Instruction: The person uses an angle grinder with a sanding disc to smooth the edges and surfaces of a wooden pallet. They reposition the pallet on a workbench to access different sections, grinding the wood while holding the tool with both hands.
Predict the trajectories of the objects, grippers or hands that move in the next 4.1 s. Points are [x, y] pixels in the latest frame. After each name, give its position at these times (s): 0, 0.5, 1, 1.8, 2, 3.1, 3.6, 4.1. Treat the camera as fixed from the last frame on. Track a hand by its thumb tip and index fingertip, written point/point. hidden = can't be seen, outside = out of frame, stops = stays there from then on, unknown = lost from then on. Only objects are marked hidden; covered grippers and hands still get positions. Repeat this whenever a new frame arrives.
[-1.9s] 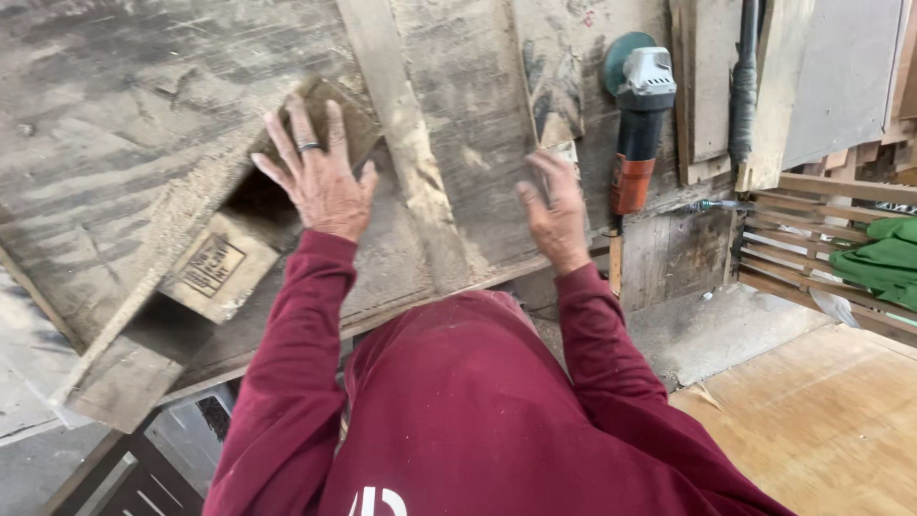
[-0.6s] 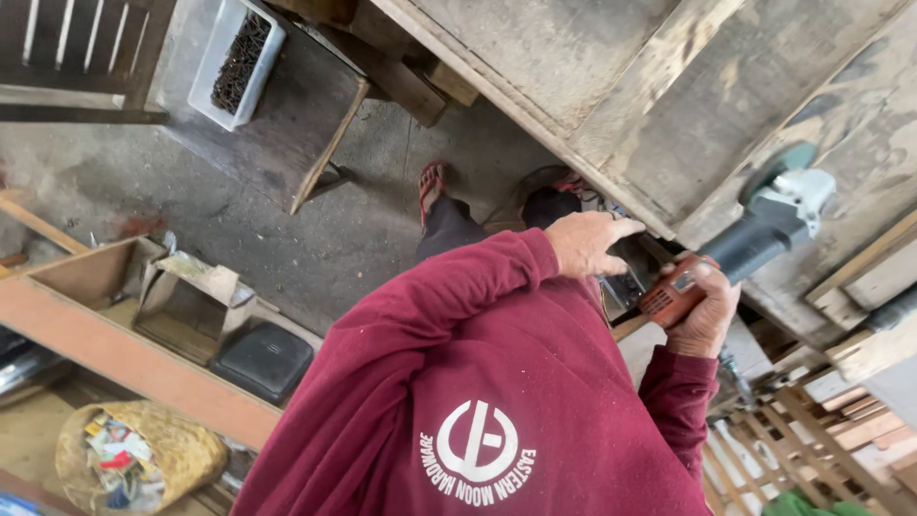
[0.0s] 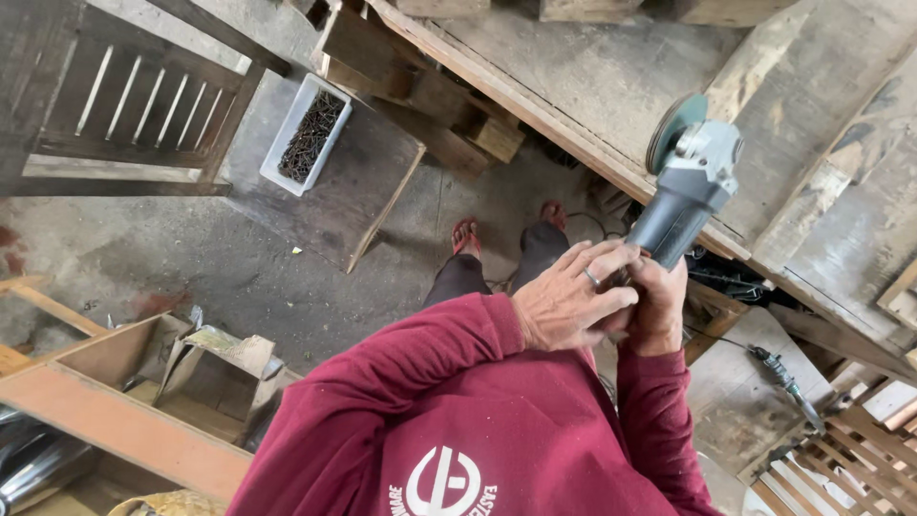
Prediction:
angle grinder with green sanding disc: [676, 209] [632, 67] [599, 2] outside outside outside outside outside
left hand: [604, 332]/[631, 296] [599, 213]/[616, 171] [595, 120]/[552, 72] outside outside outside outside outside
right hand: [636, 259]/[634, 244] [605, 130]/[600, 128] [577, 86]/[584, 65] [452, 43]/outside outside outside outside [646, 1]/outside

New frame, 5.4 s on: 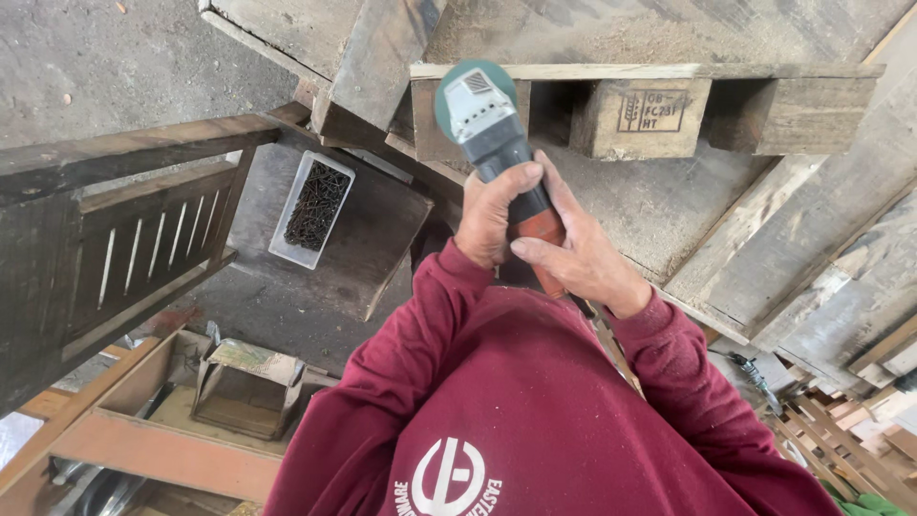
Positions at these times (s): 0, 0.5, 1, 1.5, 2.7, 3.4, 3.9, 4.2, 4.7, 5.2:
angle grinder with green sanding disc: [503, 159] [561, 160] [657, 157] [551, 147] [600, 158] [592, 168] [470, 197] [459, 195] [451, 201] [468, 173]
left hand: [529, 168]/[528, 156] [589, 172]/[588, 157] [687, 176]/[682, 165] [578, 156]/[577, 146] [633, 173]/[630, 158] [625, 187]/[618, 174] [496, 192]/[493, 178] [487, 192]/[487, 182] [480, 200]/[480, 187] [501, 190]/[501, 178]
right hand: [517, 246]/[540, 151] [564, 244]/[601, 159] [641, 239]/[692, 166] [551, 233]/[588, 145] [597, 240]/[638, 162] [585, 260]/[625, 175] [484, 272]/[499, 182] [478, 268]/[493, 183] [472, 279]/[486, 190] [485, 264]/[506, 180]

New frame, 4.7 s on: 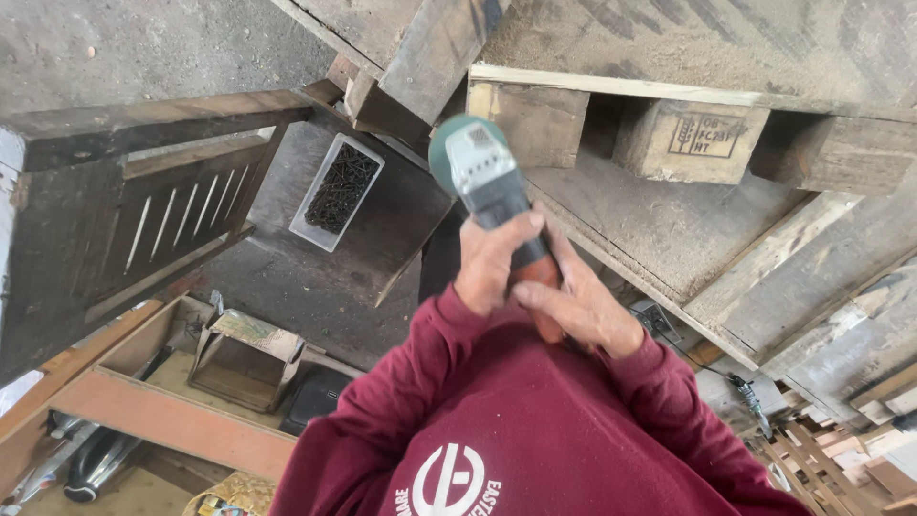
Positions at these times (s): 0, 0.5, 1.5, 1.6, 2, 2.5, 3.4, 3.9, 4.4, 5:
angle grinder with green sanding disc: [503, 211] [523, 184] [539, 229] [540, 205] [532, 204] [512, 221] [512, 240] [504, 221] [512, 236] [569, 243]
left hand: [533, 213]/[533, 199] [555, 205]/[553, 192] [569, 232]/[568, 216] [568, 221]/[568, 208] [561, 223]/[564, 208] [541, 235]/[541, 220] [544, 236]/[544, 217] [533, 245]/[534, 224] [539, 256]/[538, 236] [598, 263]/[593, 242]
right hand: [518, 291]/[537, 203] [532, 277]/[558, 194] [547, 303]/[574, 223] [546, 290]/[575, 208] [538, 289]/[571, 208] [519, 302]/[548, 219] [520, 306]/[548, 223] [514, 311]/[545, 227] [518, 317]/[547, 236] [558, 314]/[600, 242]

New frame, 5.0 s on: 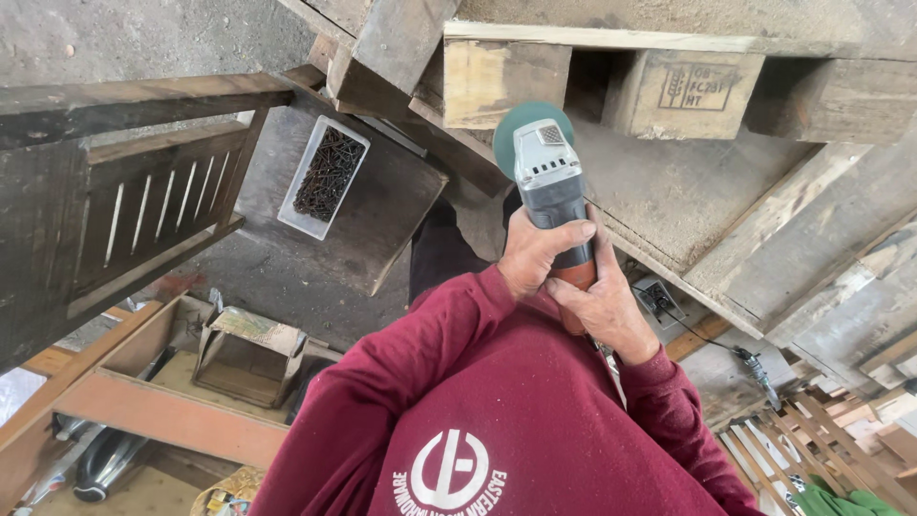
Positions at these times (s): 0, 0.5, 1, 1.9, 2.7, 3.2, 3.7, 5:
angle grinder with green sanding disc: [556, 208] [590, 204] [510, 201] [551, 195] [541, 167] [555, 162] [574, 152] [579, 177]
left hand: [586, 226]/[581, 206] [623, 229]/[618, 205] [543, 216]/[542, 201] [583, 210]/[583, 194] [577, 174]/[574, 160] [589, 169]/[586, 156] [610, 172]/[605, 158] [612, 199]/[610, 184]
right hand: [547, 283]/[589, 206] [571, 279]/[620, 211] [520, 287]/[554, 201] [553, 278]/[591, 198] [551, 246]/[584, 165] [561, 242]/[595, 165] [576, 240]/[615, 163] [583, 264]/[615, 189]

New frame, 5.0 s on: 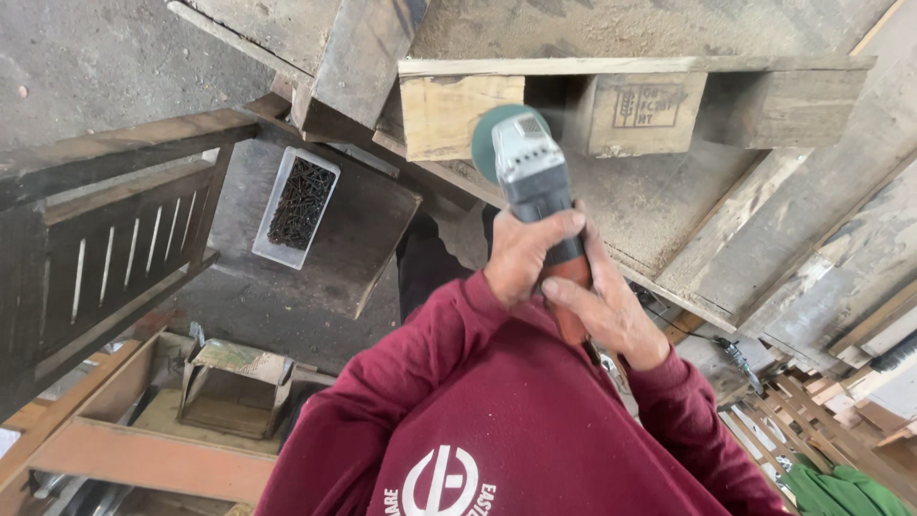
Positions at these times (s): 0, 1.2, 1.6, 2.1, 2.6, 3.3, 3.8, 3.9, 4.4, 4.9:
angle grinder with green sanding disc: [542, 205] [550, 236] [537, 229] [463, 242] [502, 237] [526, 243] [480, 231] [491, 234] [555, 226] [520, 220]
left hand: [575, 225]/[572, 210] [584, 239]/[581, 220] [568, 241]/[563, 223] [492, 253]/[491, 238] [533, 251]/[529, 234] [556, 262]/[553, 241] [507, 243]/[509, 230] [520, 244]/[521, 231] [586, 241]/[582, 224] [550, 228]/[549, 214]
right hand: [551, 291]/[578, 213] [556, 302]/[584, 225] [539, 304]/[571, 226] [481, 318]/[500, 232] [513, 315]/[543, 235] [531, 324]/[566, 242] [497, 310]/[520, 223] [507, 311]/[531, 225] [557, 304]/[592, 227] [529, 297]/[559, 218]

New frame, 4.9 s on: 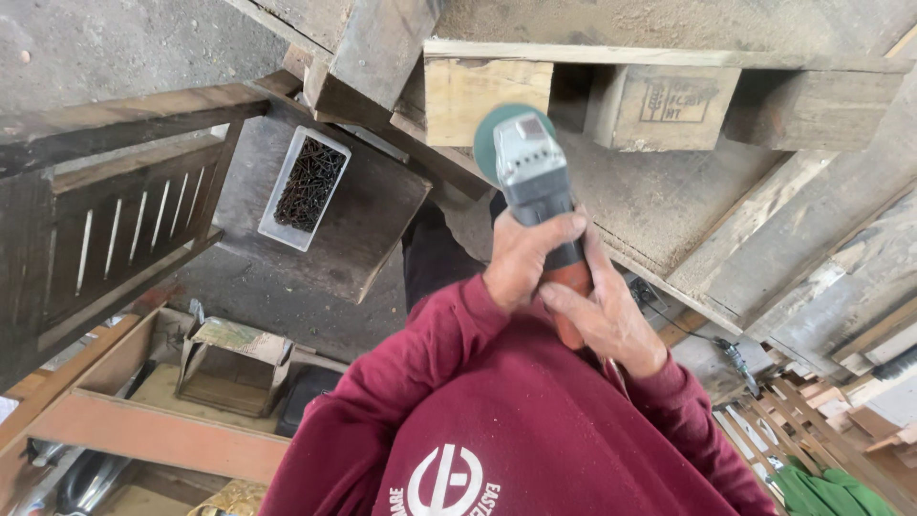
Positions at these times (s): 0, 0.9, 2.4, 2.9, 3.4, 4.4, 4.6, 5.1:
angle grinder with green sanding disc: [543, 209] [513, 185] [581, 222] [548, 130] [675, 145] [788, 152] [800, 158] [878, 138]
left hand: [575, 219]/[574, 205] [544, 198]/[543, 183] [612, 241]/[603, 217] [580, 144]/[583, 134] [709, 158]/[701, 149] [823, 167]/[807, 153] [838, 166]/[823, 153] [910, 151]/[892, 141]
right hand: [549, 289]/[583, 209] [524, 268]/[556, 185] [568, 298]/[613, 223] [560, 224]/[593, 131] [675, 232]/[715, 145] [773, 230]/[832, 156] [790, 231]/[852, 154] [865, 221]/outside

